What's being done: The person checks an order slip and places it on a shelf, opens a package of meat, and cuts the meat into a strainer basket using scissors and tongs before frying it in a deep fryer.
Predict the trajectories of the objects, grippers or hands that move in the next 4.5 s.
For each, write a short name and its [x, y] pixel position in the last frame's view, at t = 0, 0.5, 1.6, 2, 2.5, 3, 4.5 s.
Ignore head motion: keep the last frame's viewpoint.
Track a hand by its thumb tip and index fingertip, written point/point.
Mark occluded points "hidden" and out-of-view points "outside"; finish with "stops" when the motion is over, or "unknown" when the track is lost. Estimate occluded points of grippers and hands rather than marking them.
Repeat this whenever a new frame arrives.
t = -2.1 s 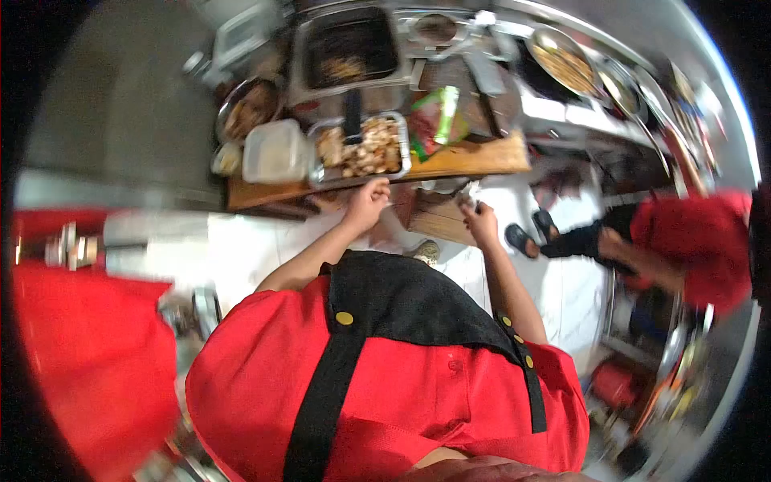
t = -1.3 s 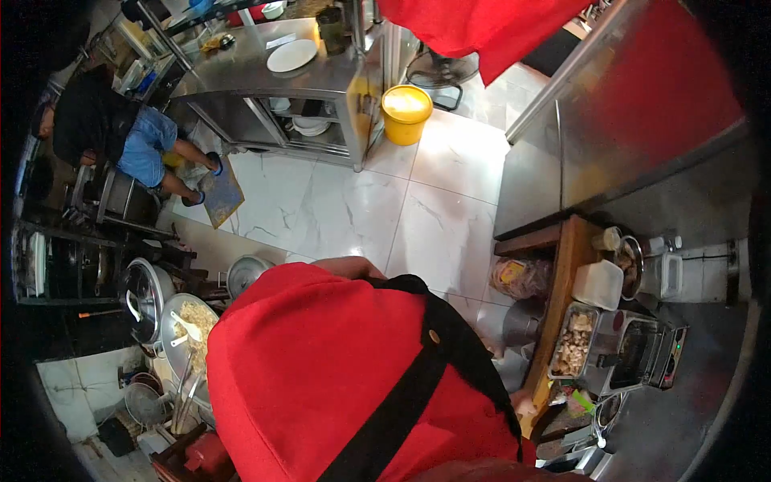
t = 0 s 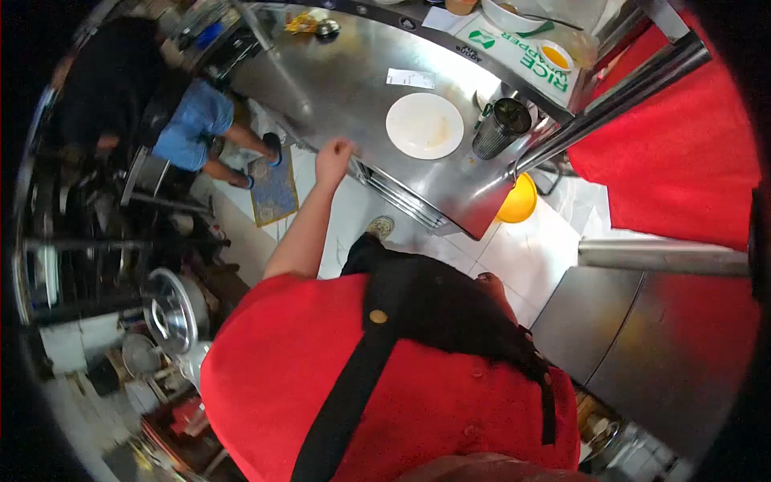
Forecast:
white paper order slip: [411, 78] [412, 82] [364, 74] [369, 99] [369, 101] [367, 117] [369, 118]
left hand: [354, 147]/[347, 146] [396, 79]/[387, 73] [366, 75]/[371, 70] [382, 78]/[390, 72] [380, 83]/[383, 78] [376, 86]/[382, 87] [370, 83]/[372, 80]
right hand: [477, 281]/[480, 281] [458, 263]/[457, 267] [366, 72]/[374, 65] [399, 87]/[401, 79] [391, 88]/[395, 87] [392, 91]/[401, 79] [384, 93]/[388, 85]

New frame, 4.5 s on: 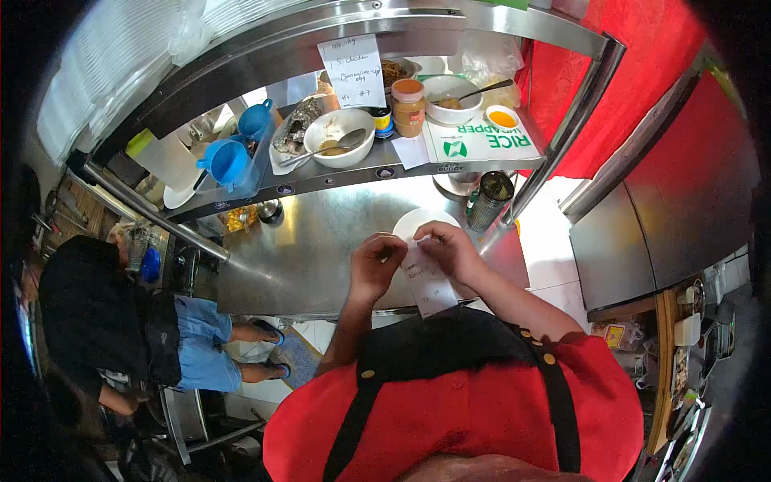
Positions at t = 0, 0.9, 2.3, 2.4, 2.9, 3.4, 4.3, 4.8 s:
left hand: [404, 249]/[403, 245] [395, 244]/[392, 236] [615, 326]/[615, 317] [626, 340]/[625, 333] [663, 358]/[661, 357] [680, 388]/[680, 385] [683, 402]/[687, 391] [700, 401]/[701, 399]
right hand: [420, 249]/[418, 241] [419, 242]/[417, 231] [543, 428]/[541, 431] [546, 425]/[545, 429] [573, 434]/[569, 437] [581, 445]/[577, 447] [675, 432]/[674, 432] [689, 420]/[689, 420]

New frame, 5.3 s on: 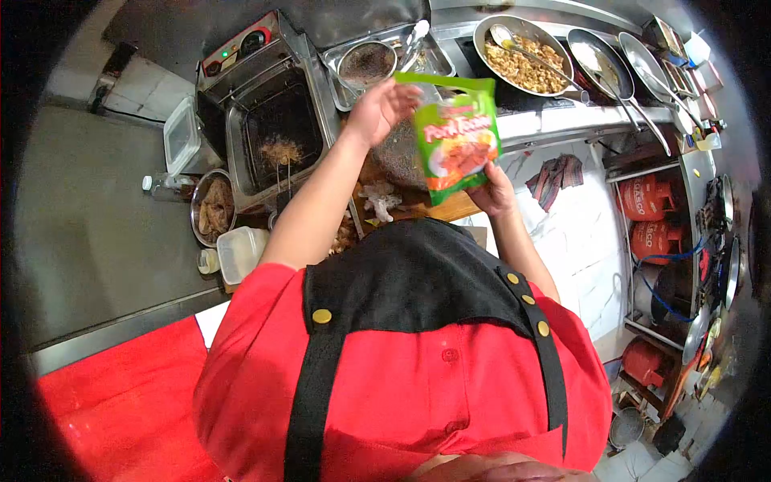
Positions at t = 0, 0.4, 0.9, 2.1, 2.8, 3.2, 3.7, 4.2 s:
green pork tocino package: [457, 139] [493, 175] [488, 177] [491, 182] [485, 176] [492, 161] [480, 126] [441, 153]
round mesh strainer with wire handle: [366, 66] [366, 66] [366, 66] [366, 66] [362, 56] [412, 53] [434, 88] [434, 88]
long metal tongs: [411, 51] [405, 66] [408, 62] [414, 64] [398, 68] stops
left hand: [398, 93]/[408, 86] [382, 108]/[383, 104] [382, 105]/[376, 96] [425, 85]/[417, 88] [363, 93]/[355, 91] [399, 118]/[390, 99] [442, 151]/[444, 136] [417, 169]/[421, 155]
right hand: [492, 164]/[468, 145] [521, 200]/[504, 178] [518, 200]/[503, 181] [518, 206]/[505, 190] [519, 202]/[507, 184] [517, 190]/[508, 168] [493, 155]/[496, 137] [449, 179]/[448, 150]

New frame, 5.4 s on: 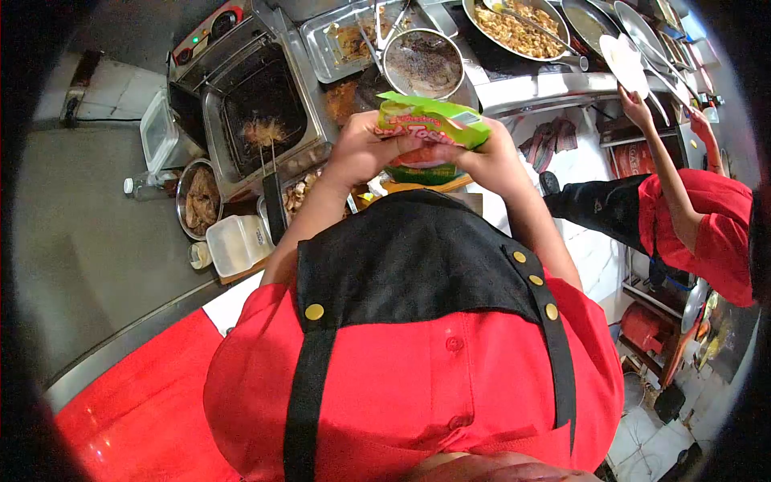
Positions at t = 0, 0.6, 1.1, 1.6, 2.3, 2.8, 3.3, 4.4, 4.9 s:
green pork tocino package: [426, 139] [441, 122] [444, 97] [437, 80] [439, 82] [439, 81] [432, 85] [433, 91] [431, 81]
left hand: [420, 138]/[423, 123] [426, 123]/[424, 107] [428, 75]/[430, 80] [427, 69]/[428, 73] [423, 71]/[422, 73] [430, 63]/[434, 68] [419, 66]/[419, 65] [419, 85]/[423, 86] [411, 71]/[417, 78]
right hand: [438, 148]/[437, 129] [451, 122]/[450, 108] [448, 80]/[445, 84] [437, 61]/[440, 75] [431, 65]/[438, 69] [432, 68]/[437, 69] [434, 57]/[444, 61] [431, 60]/[438, 66] [431, 54]/[432, 58]

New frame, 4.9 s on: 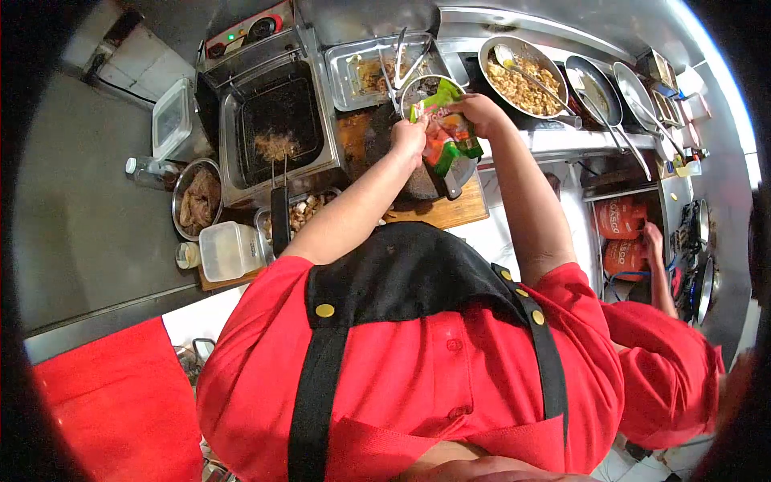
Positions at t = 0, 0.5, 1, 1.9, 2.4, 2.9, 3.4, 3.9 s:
green pork tocino package: [446, 127] [447, 129] [446, 128] [337, 73] [349, 131] stops
round mesh strainer with wire handle: [425, 93] [425, 93] [425, 93] [425, 93] [447, 106] [421, 101] [413, 83] [456, 89]
left hand: [426, 114]/[429, 121] [429, 116]/[429, 125] [427, 110]/[429, 120] [360, 88]/[325, 70] [381, 190]/[373, 178] [362, 204]/[360, 197] [386, 189]/[384, 180] [360, 102]/[358, 91]
right hand: [446, 101]/[445, 105] [451, 101]/[454, 103] [457, 87]/[460, 96] [419, 179]/[432, 175] [428, 154]/[425, 159] [424, 177]/[434, 173] [412, 151]/[425, 151] [456, 159]/[467, 160]

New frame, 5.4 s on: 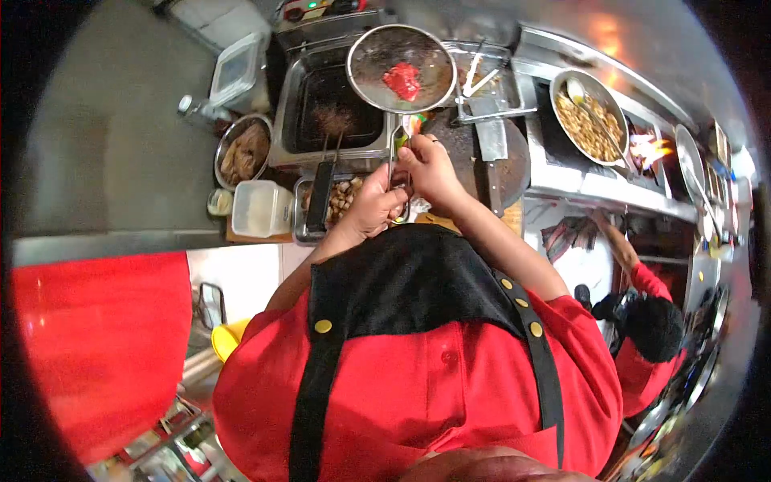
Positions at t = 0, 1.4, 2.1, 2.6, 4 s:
round mesh strainer with wire handle: [401, 69] [329, 101] [331, 105] [323, 112] [322, 109]
long metal tongs: [479, 113] [479, 100] [448, 99] [365, 108] [387, 83]
left hand: [409, 190]/[414, 168] [370, 156]/[373, 158] [367, 170]/[373, 166] [340, 200]/[352, 200] [348, 181]/[359, 181]
right hand: [400, 153]/[408, 154] [479, 110]/[477, 117] [446, 127]/[440, 111] [411, 109]/[425, 104] [421, 100]/[433, 96]

